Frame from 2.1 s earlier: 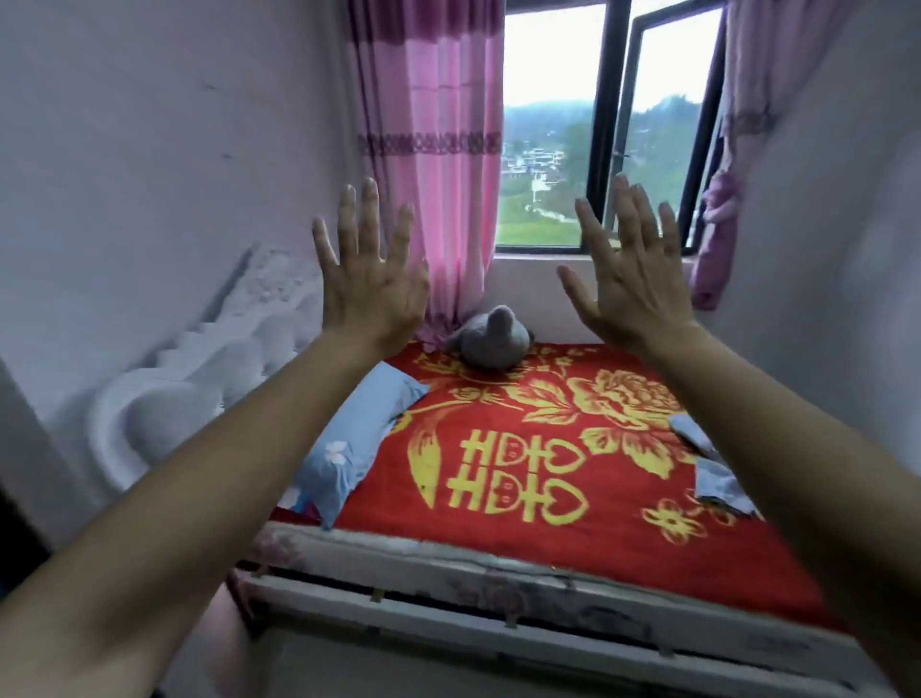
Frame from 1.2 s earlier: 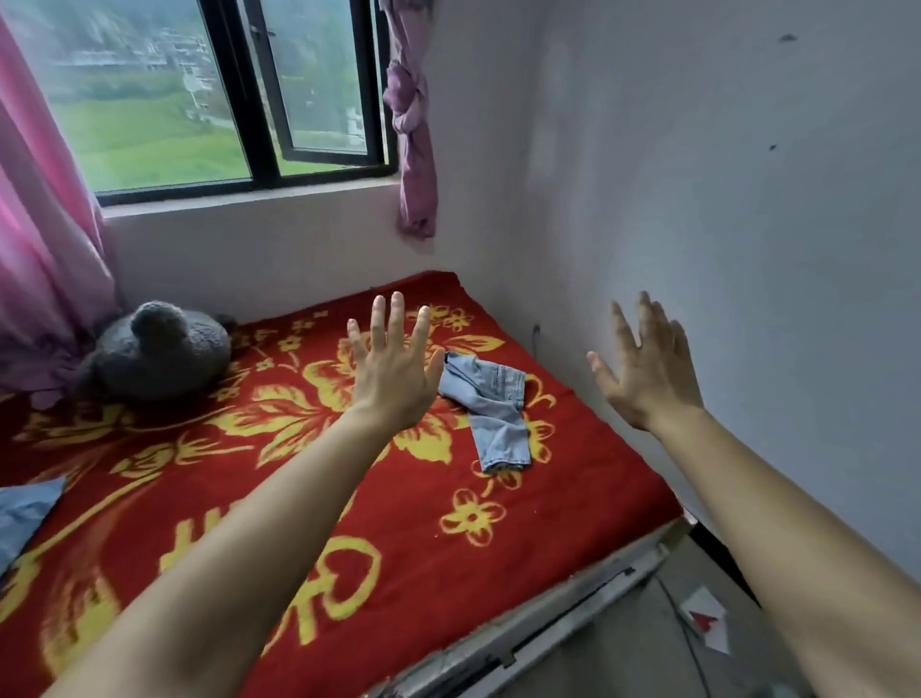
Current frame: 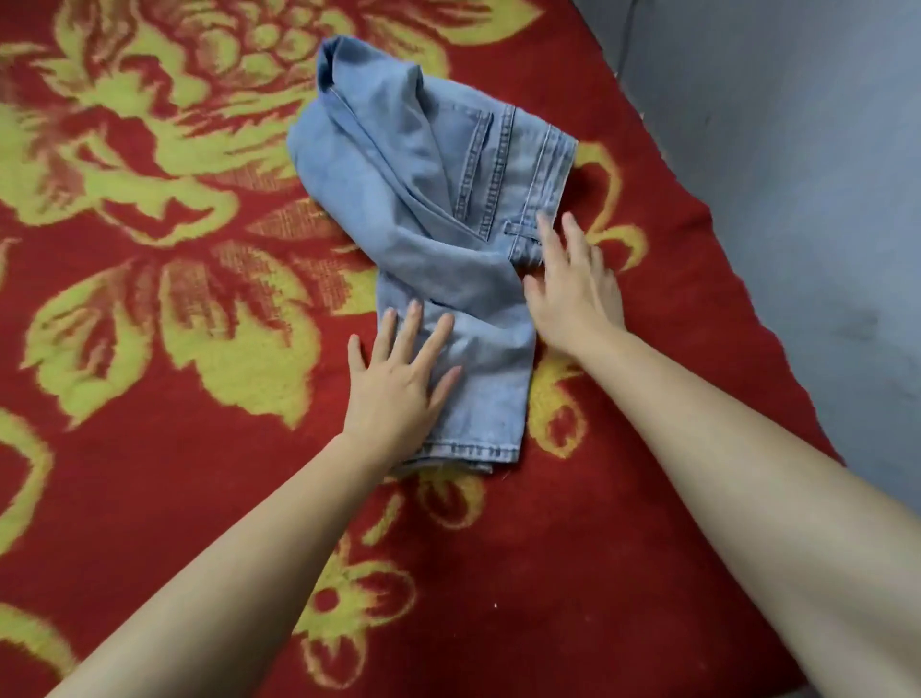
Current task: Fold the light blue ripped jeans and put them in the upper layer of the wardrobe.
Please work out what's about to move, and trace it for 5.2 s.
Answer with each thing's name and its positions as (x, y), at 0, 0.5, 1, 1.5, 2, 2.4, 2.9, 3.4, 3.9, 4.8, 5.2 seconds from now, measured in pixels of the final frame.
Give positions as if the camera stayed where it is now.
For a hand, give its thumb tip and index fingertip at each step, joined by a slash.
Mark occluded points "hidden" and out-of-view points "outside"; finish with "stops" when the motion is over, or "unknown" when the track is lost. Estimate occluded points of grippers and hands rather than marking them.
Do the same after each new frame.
light blue ripped jeans: (432, 237) (375, 251) (312, 345) (292, 364) outside hidden hidden outside outside hidden hidden
left hand: (455, 368)/(444, 319) (248, 433)/(249, 392) (259, 457)/(258, 452) (292, 570)/(304, 550) unknown
right hand: (535, 276)/(544, 215) (466, 367)/(477, 356) (507, 458)/(540, 404) (448, 494)/(482, 464) unknown

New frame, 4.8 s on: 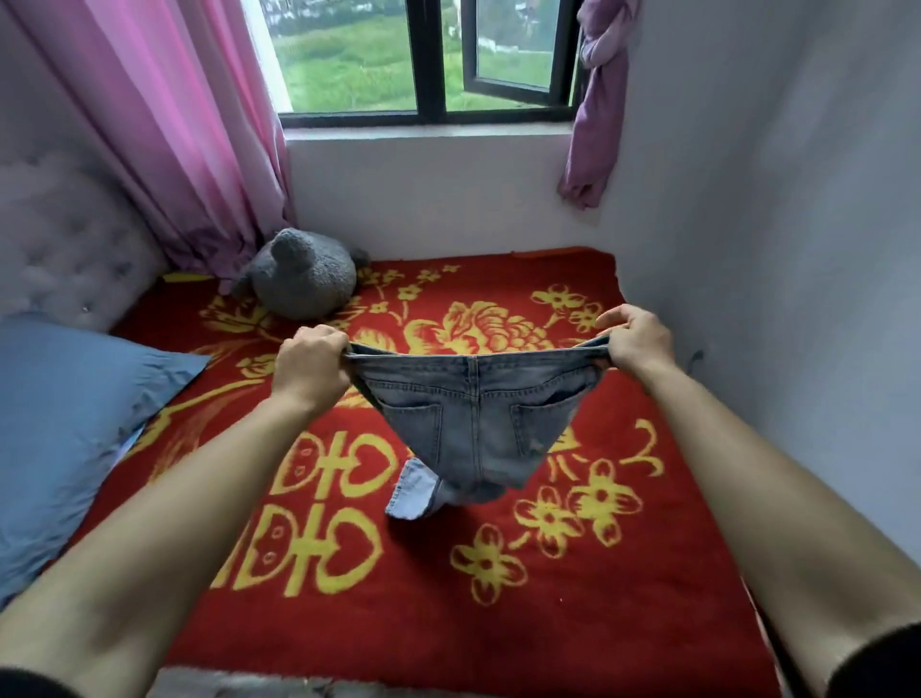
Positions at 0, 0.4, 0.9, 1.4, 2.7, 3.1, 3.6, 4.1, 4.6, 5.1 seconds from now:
light blue ripped jeans: (472, 429) (363, 416) (242, 347) (297, 376) (404, 385) (406, 483) (411, 522) (418, 541) stops
left hand: (336, 366)/(339, 359) (228, 316)/(248, 294) outside (163, 201)/(140, 174) (305, 404)/(328, 400) (292, 564)/(303, 568) (304, 681)/(317, 665) (390, 668)/(401, 657) (459, 653)/(449, 656) (505, 661)/(493, 664)
right hand: (619, 338)/(595, 325) (526, 317)/(515, 296) (466, 10)/outside (480, 180)/(464, 161) (497, 411)/(486, 397) (489, 578)/(480, 574) (494, 697)/(491, 684) (486, 679)/(493, 661) (516, 584)/(523, 579) (514, 529)/(512, 527)

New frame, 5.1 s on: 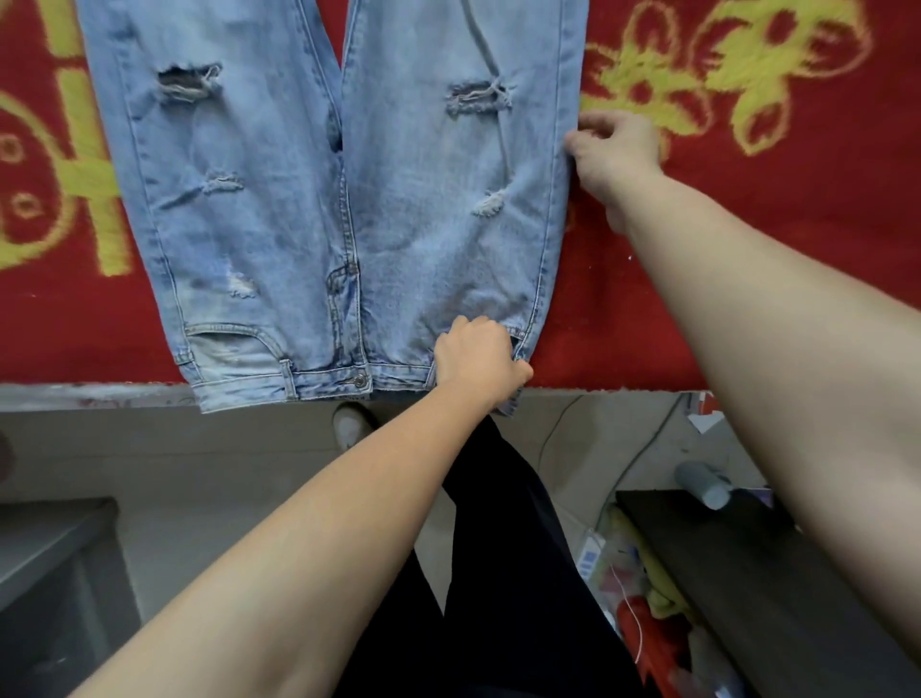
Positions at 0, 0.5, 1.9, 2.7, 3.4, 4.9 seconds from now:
light blue ripped jeans: (348, 158) (268, 105) (186, 59) outside outside (57, 99)
left hand: (524, 360)/(503, 360) (334, 361)/(326, 370) (79, 2)/outside outside outside (89, 352)/(97, 376)
right hand: (561, 136)/(554, 131) (324, 48)/(304, 25) outside outside outside (263, 375)/(290, 412)

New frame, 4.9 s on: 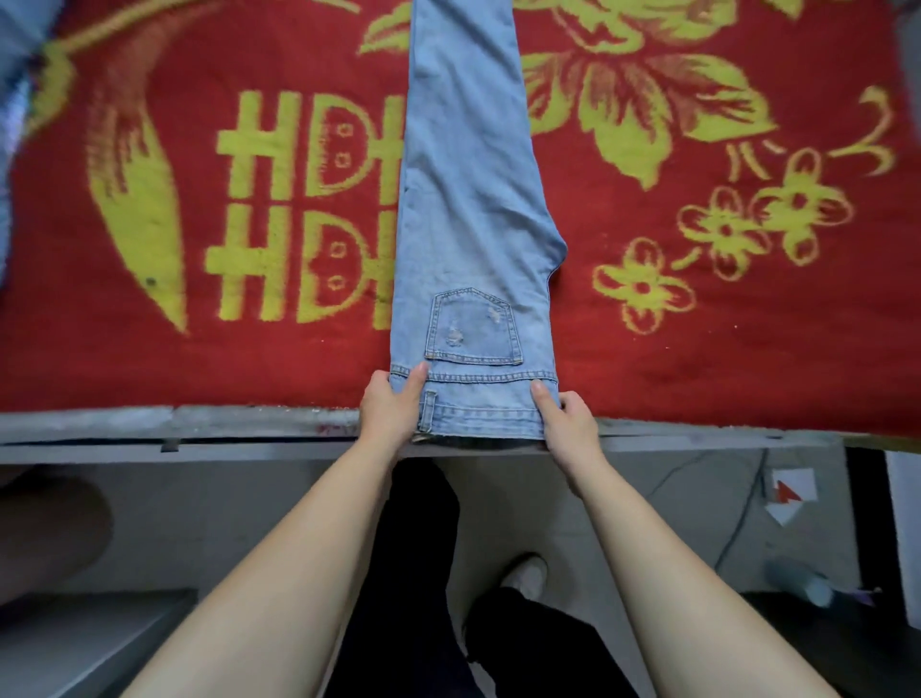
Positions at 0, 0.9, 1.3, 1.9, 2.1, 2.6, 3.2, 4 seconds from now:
light blue ripped jeans: (472, 216) (532, 326) (488, 255) (478, 263) (478, 259) (479, 279) (485, 308) (505, 358)
left hand: (421, 363)/(404, 387) (435, 487)/(446, 436) (430, 291)/(423, 294) (425, 265)/(411, 275) (428, 259)/(410, 270) (424, 358)/(405, 373) (453, 437)/(459, 373) (454, 482)/(463, 459)
right hand: (536, 382)/(547, 412) (635, 491)/(611, 421) (551, 284)/(559, 295) (517, 255)/(540, 257) (516, 247)/(539, 252) (533, 339)/(559, 331) (531, 432)/(514, 372) (589, 466)/(563, 432)

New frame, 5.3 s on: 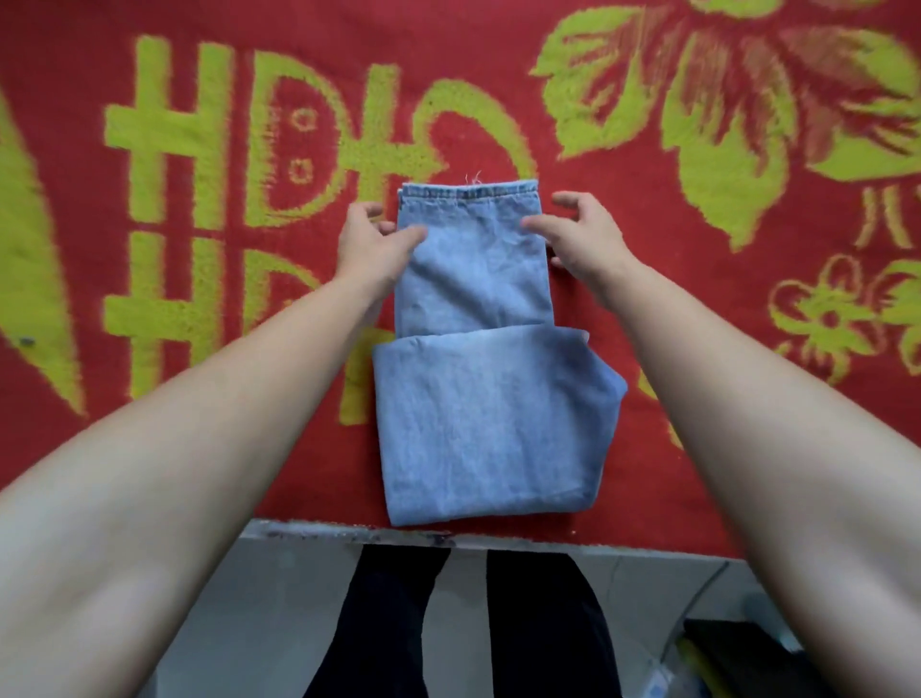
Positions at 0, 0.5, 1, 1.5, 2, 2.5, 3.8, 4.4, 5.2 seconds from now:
light blue ripped jeans: (486, 367) (486, 367) (479, 405) (488, 410) (494, 445) hidden hidden hidden hidden
left hand: (423, 234)/(386, 214) (425, 269)/(434, 246) (435, 468)/(444, 445) (454, 381)/(437, 312) (431, 433)/(435, 422) unknown
right hand: (521, 222)/(549, 201) (557, 260)/(533, 241) (564, 460)/(544, 435) (514, 380)/(506, 305) (537, 431)/(551, 415) unknown

